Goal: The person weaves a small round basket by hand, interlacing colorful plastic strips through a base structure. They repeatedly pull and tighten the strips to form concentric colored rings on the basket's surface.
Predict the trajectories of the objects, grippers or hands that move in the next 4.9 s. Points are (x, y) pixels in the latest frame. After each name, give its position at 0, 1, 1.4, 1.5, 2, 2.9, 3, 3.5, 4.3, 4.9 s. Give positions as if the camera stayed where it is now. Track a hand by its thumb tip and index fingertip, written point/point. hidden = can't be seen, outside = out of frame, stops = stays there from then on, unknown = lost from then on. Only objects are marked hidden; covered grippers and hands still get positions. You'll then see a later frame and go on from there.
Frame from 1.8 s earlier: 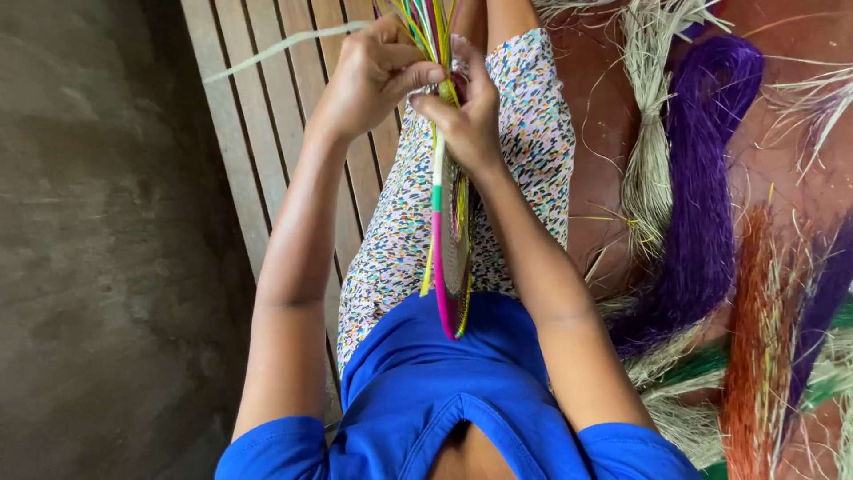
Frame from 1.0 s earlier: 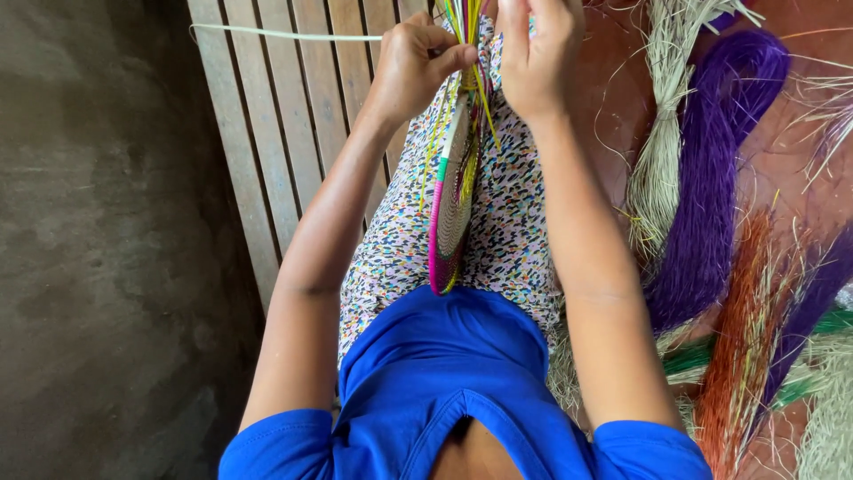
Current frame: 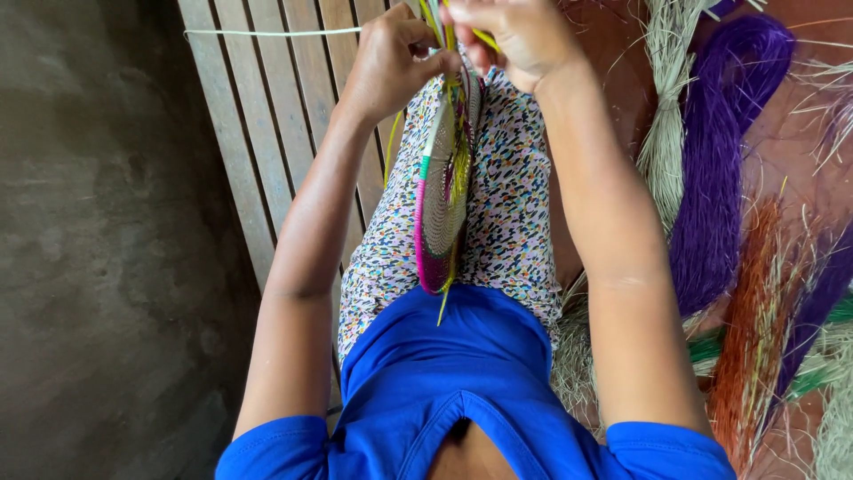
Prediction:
colorful woven round fan with loose strips: (445, 180) (430, 169) (436, 154) (434, 149) (441, 145) (478, 162) (481, 163) (479, 168) (486, 193) (454, 159)
left hand: (458, 59)/(430, 59) (425, 33)/(409, 49) (423, 37)/(408, 45) (420, 16)/(395, 47) (406, 1)/(372, 26) (479, 42)/(469, 55) (480, 43)/(471, 57) (491, 41)/(466, 63) (481, 70)/(470, 70) (479, 28)/(455, 36)
right hand: (452, 16)/(451, 25) (433, 77)/(443, 85) outside outside (382, 82)/(431, 44) outside (490, 4)/outside (487, 97)/(509, 98) (461, 113)/(466, 111) (463, 54)/(495, 9)

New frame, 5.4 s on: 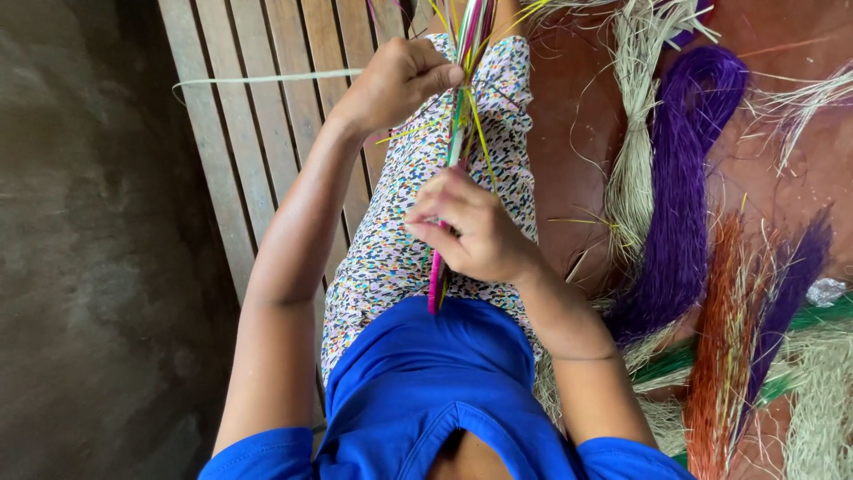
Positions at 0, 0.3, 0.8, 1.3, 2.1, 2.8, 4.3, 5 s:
colorful woven round fan with loose strips: (450, 171) (453, 197) (449, 196) (454, 196) (442, 196) (409, 190) (465, 204) (454, 204)
left hand: (466, 72)/(424, 93) (464, 68)/(424, 89) (455, 80)/(441, 87) (464, 81)/(435, 88) (452, 65)/(429, 83) (400, 53)/(379, 55) (479, 101)/(449, 100) (481, 88)/(444, 101)
right hand: (416, 209)/(423, 211) (467, 92)/(485, 52) (469, 122)/(488, 100) (481, 17)/(471, 22) (456, 91)/(464, 106) (388, 103)/(413, 92) (558, 12)/(555, 30) (451, 220)/(460, 218)

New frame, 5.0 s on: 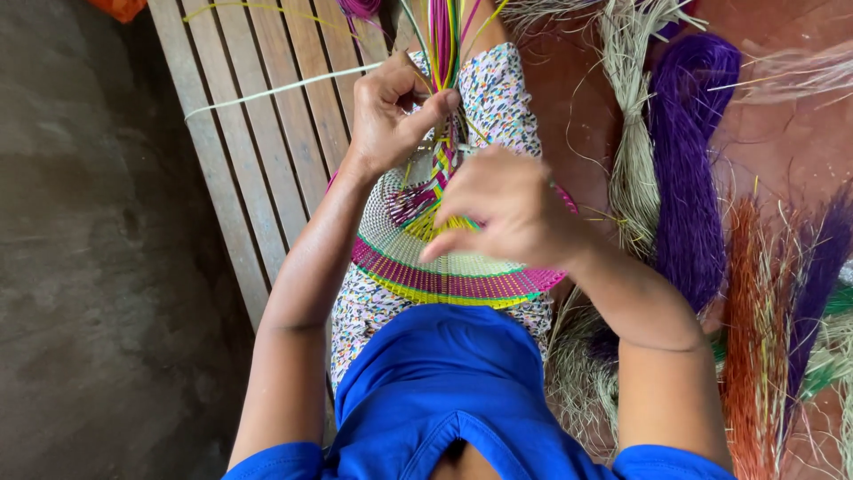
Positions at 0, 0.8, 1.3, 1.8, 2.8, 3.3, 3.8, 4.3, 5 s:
colorful woven round fan with loose strips: (437, 200) (450, 220) (443, 217) (438, 220) (438, 173) (438, 173) (432, 180) (429, 178) (426, 173)
left hand: (454, 91)/(423, 107) (442, 120)/(425, 133) (421, 122)/(417, 130) (396, 119)/(414, 135) (438, 53)/(407, 76) (434, 58)/(407, 81) (426, 66)/(406, 82) (443, 70)/(397, 79) (417, 53)/(386, 77)
right hand: (429, 211)/(440, 209) (424, 154)/(411, 103) (419, 151)/(393, 107) (420, 163)/(404, 141) (460, 21)/(449, 7) (437, 31)/(439, 32) (419, 72)/(425, 75) outside outside

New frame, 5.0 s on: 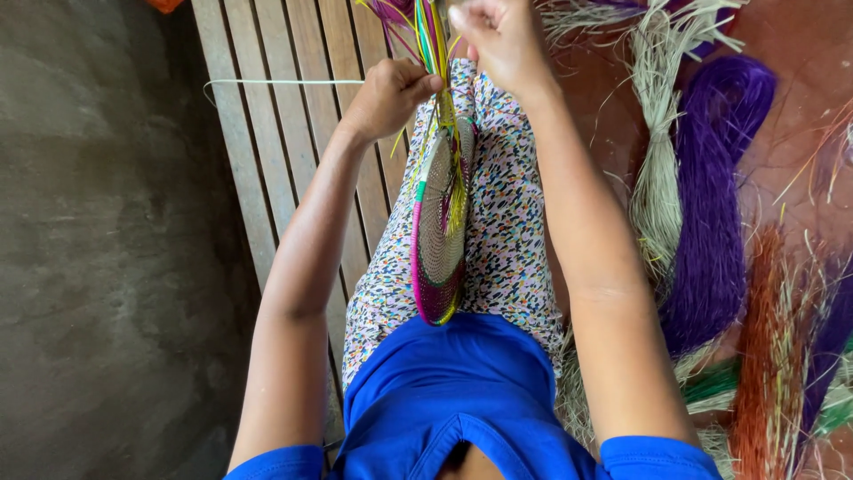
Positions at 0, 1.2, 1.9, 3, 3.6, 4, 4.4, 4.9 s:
colorful woven round fan with loose strips: (443, 200) (437, 201) (435, 203) (432, 203) (437, 204) (419, 216) (490, 246) (498, 229)
left hand: (443, 80)/(410, 102) (434, 79)/(399, 101) (434, 84)/(413, 103) (427, 81)/(418, 103) (432, 91)/(410, 104) (376, 120)/(354, 122) (492, 149)/(488, 142) (520, 110)/(487, 127)
right hand: (457, 3)/(464, 28) (467, 42)/(478, 51) (449, 97)/(446, 83) (475, 74)/(503, 100) (446, 33)/(440, 53) (454, 189)/(451, 133) (544, 133)/(551, 106) (501, 174)/(525, 177)

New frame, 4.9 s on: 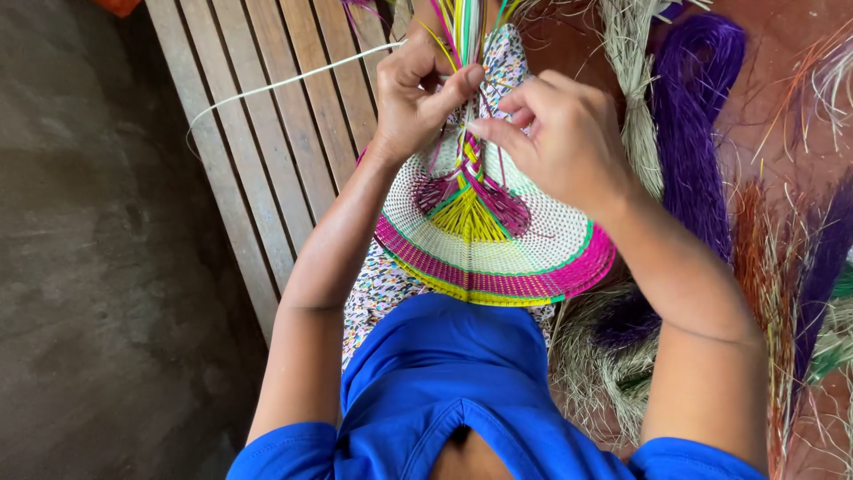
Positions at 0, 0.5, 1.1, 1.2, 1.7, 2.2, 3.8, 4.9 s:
colorful woven round fan with loose strips: (472, 193) (490, 226) (435, 179) (436, 178) (439, 191) (436, 188) (410, 182) (439, 190)
left hand: (481, 69)/(450, 91) (494, 79)/(466, 99) (439, 64)/(437, 65) (439, 61)/(433, 63) (441, 65)/(416, 83) (424, 58)/(425, 61) (387, 63)/(348, 92) (416, 73)/(403, 103)
right hand: (468, 137)/(493, 137) (477, 116)/(498, 72) (420, 82)/(463, 39) (423, 85)/(482, 20) (447, 30)/(455, 20) (366, 55)/(363, 62) outside/(435, 12) (417, 100)/(417, 109)

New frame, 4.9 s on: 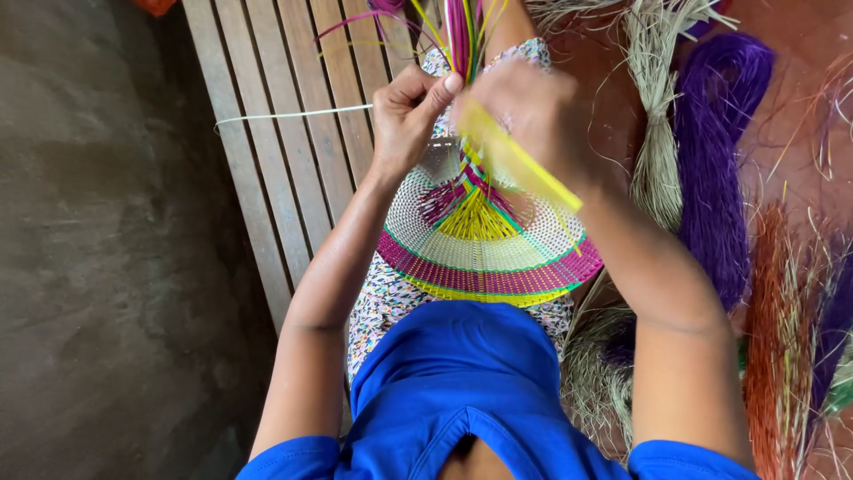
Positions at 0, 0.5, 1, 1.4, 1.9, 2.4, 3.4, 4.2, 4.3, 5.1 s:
colorful woven round fan with loose strips: (472, 197) (462, 196) (499, 213) (492, 223) (456, 202) (461, 191) (459, 204) (457, 192) (455, 194) (447, 192)
left hand: (455, 81)/(438, 109) (468, 85)/(453, 100) (496, 106)/(475, 110) (477, 106)/(467, 110) (466, 65)/(426, 81) (460, 75)/(459, 86) (459, 77)/(451, 81) (459, 72)/(440, 82) (458, 72)/(441, 83) (441, 74)/(415, 94)
right hand: (459, 107)/(458, 116) (492, 226)/(460, 234) (517, 38)/(524, 47) (452, 153)/(429, 128) (439, 76)/(439, 91) (449, 38)/(457, 2) (436, 163)/(441, 149) outside/(508, 38) unknown

